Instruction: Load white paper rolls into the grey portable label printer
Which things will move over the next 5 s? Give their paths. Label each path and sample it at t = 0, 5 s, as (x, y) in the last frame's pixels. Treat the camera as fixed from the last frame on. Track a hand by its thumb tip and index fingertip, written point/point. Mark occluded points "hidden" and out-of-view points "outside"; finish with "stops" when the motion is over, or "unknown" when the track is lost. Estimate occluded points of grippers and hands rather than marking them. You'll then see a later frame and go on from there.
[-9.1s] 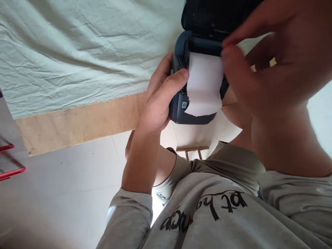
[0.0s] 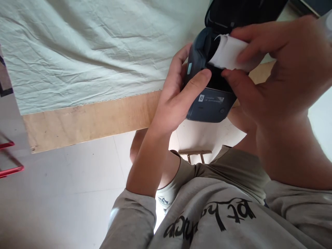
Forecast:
white paper roll with wide black core: (232, 53) (273, 57)
left hand: (198, 73)/(212, 35) (209, 60)/(215, 78)

